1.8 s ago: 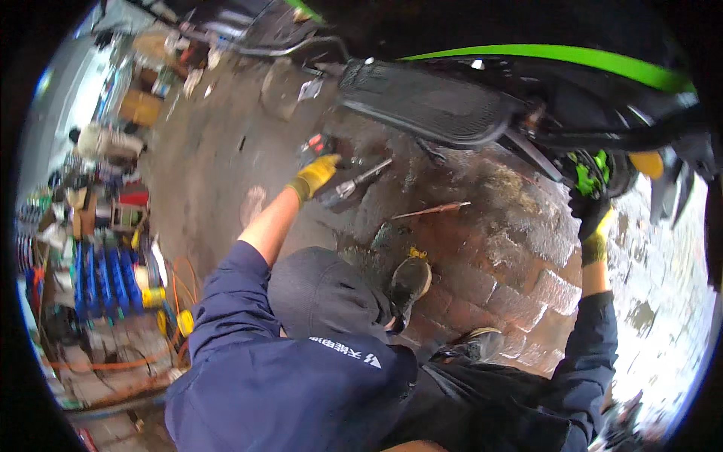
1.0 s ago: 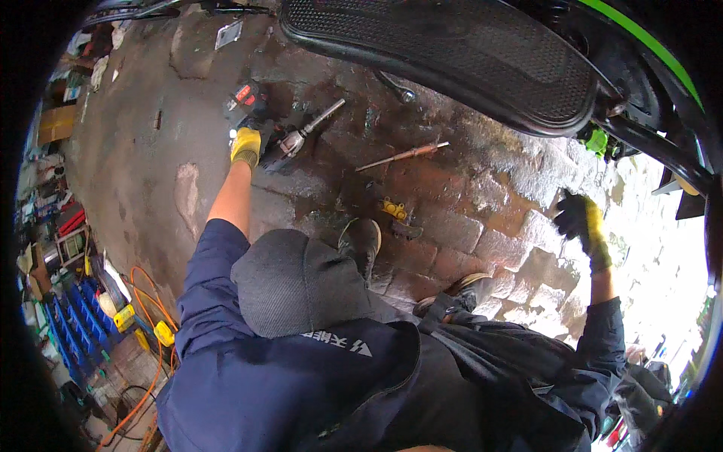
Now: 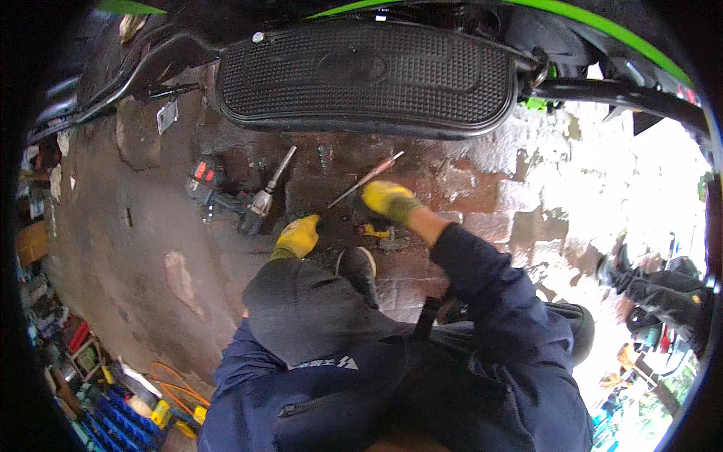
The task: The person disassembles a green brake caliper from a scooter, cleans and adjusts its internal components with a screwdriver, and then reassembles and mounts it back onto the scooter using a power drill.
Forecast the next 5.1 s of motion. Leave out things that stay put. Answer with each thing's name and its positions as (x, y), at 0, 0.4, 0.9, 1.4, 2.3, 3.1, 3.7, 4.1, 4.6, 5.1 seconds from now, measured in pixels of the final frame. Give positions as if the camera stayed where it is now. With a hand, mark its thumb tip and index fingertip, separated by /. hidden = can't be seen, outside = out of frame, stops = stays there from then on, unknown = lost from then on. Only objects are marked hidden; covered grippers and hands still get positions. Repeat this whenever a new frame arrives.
left hand: (312, 226)/(314, 214) (290, 224)/(293, 211) (300, 228)/(295, 218) (361, 176)/(375, 156) (517, 94)/(502, 77) (518, 91)/(514, 84) (515, 85)/(521, 66) (515, 95)/(515, 81) (513, 92)/(515, 79) (521, 92)/(508, 77)
right hand: (371, 205)/(373, 203) (351, 214)/(354, 210) (332, 218)/(334, 208) (406, 174)/(399, 191) (540, 150)/(518, 167) (574, 118)/(565, 95) (547, 109)/(554, 100) (542, 107)/(546, 103) stops

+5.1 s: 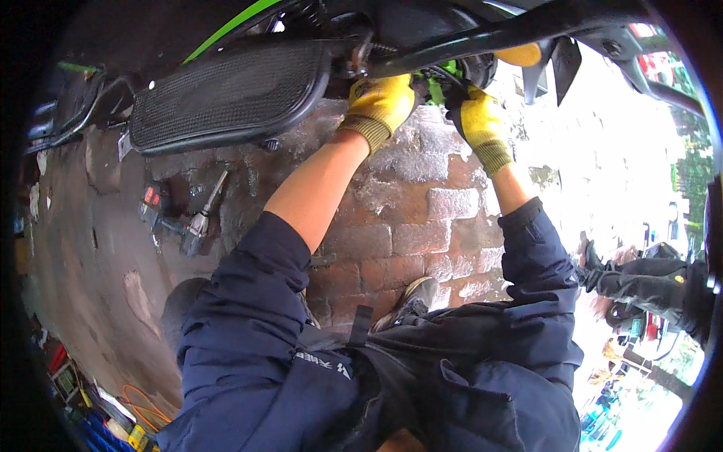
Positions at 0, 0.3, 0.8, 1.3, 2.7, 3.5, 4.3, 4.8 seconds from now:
green brake caliper: (438, 86) (438, 81) (439, 81) (426, 77) (442, 82) stops
left hand: (415, 87)/(403, 76) (410, 78)/(403, 61) (415, 86)/(409, 75) (406, 75)/(395, 61) (289, 224)/(331, 195) (296, 219)/(328, 187) (291, 208)/(322, 181) (224, 258)/(229, 245)
right hand: (448, 99)/(458, 91) (450, 96)/(458, 94) (449, 89)/(455, 91) (436, 120)/(452, 126) (420, 76)/(407, 77) (404, 75)/(392, 59) (417, 69)/(399, 55) (391, 80)/(396, 72)

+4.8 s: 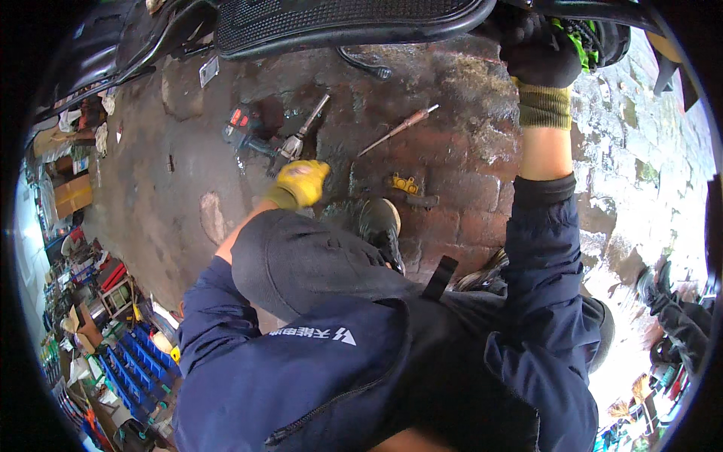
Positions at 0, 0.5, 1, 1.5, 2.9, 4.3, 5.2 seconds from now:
left hand: (315, 184)/(322, 172) (358, 192)/(357, 189) (426, 107)/(437, 116) (494, 80)/(486, 75) (484, 126)/(483, 118) (488, 130)/(489, 127) (469, 120)/(473, 123)
right hand: (520, 25)/(525, 18) (505, 32)/(507, 7) (462, 136)/(457, 109) (540, 89)/(534, 80) (551, 68)/(542, 64) (574, 60)/(571, 48) (543, 53)/(537, 40)

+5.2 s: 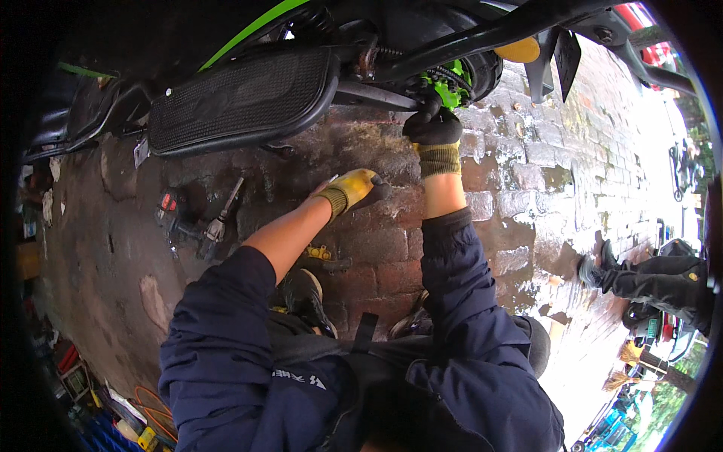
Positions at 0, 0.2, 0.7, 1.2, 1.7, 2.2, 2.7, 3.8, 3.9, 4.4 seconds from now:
cordless impact drill with long socket: (203, 231) (203, 231) (203, 231) (203, 231) (203, 231) (205, 232) (279, 229) (418, 234) (415, 223) (402, 204)
left hand: (369, 183)/(374, 184) (374, 183)/(379, 185) (370, 185)/(375, 182) (320, 198)/(326, 189) (179, 231)/(182, 213) (198, 239)/(200, 224) (239, 244)/(243, 227) (442, 154)/(441, 171) (437, 145)/(437, 160) (435, 130)/(438, 146)
right hand: (429, 104)/(424, 92) (435, 104)/(423, 89) (448, 107)/(441, 93) (428, 100)/(425, 91) (436, 113)/(437, 108) (463, 151)/(445, 145) (303, 273)/(293, 248) (368, 228)/(391, 201) (359, 219)/(388, 190) (349, 211)/(377, 181)

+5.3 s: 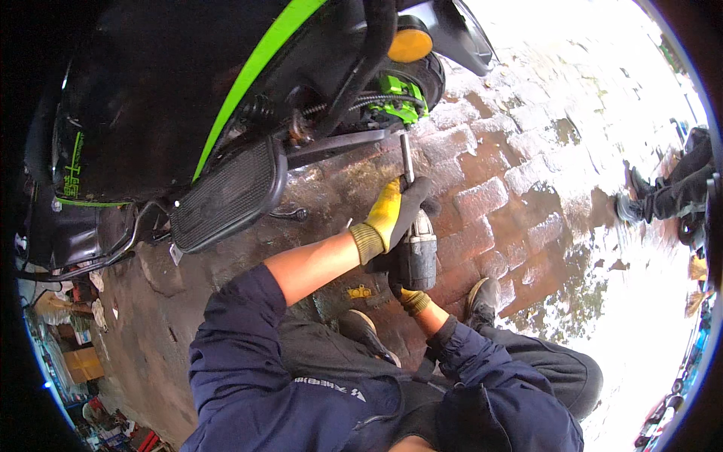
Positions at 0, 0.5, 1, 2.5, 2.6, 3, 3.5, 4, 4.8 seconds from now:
cordless impact drill with long socket: (416, 251) (425, 225) (431, 220) (409, 224) (390, 223) (402, 225) (381, 251) (283, 320) (279, 389)
long screwdriver with reddish handle: (323, 256) (323, 256) (323, 256) (323, 256) (323, 256) (323, 256) (323, 256) (326, 256) (339, 304)
left hand: (425, 178)/(430, 190) (426, 163)/(429, 177) (430, 166)/(434, 175) (397, 162)/(409, 169) (395, 155)/(415, 162) (405, 154)/(417, 162) (392, 180)/(405, 198) (246, 299)/(249, 287) (240, 398)/(252, 390)
right hand: (381, 236)/(393, 209) (392, 232)/(396, 215) (393, 225)/(385, 213) (375, 226)/(384, 196) (386, 217)/(389, 197) (372, 224)/(383, 191) (374, 240)/(376, 223) (349, 251)/(346, 248) (356, 282)/(342, 282)

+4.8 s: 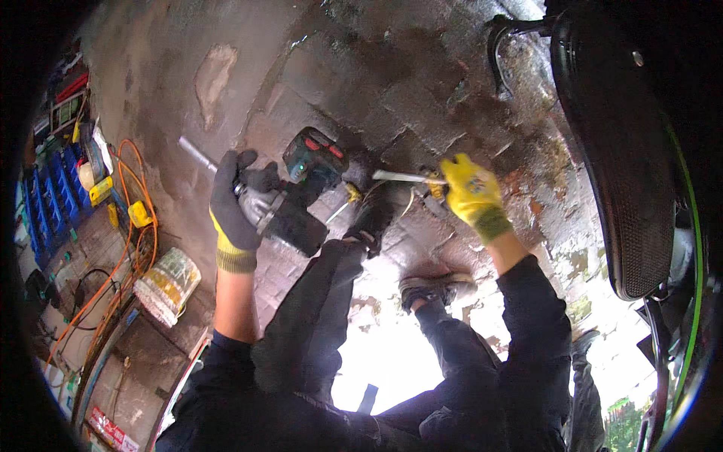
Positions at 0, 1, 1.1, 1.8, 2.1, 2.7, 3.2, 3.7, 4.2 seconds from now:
cordless impact drill with long socket: (288, 203) (256, 365) (258, 386) (87, 295) (40, 192) hidden hidden hidden hidden
long screwdriver with reddish handle: (420, 180) (260, 163) (227, 177) hidden hidden hidden hidden hidden hidden
yellow-handled screwdriver: (348, 199) (277, 206) (250, 223) hidden hidden hidden hidden hidden hidden
left hand: (225, 165)/(245, 157) (211, 357)/(224, 348) (217, 376)/(231, 366) (70, 262)/(78, 257) (34, 180)/(40, 172) unknown
right hand: (451, 187)/(444, 169) (287, 211)/(294, 215) (269, 230)/(277, 241) unknown

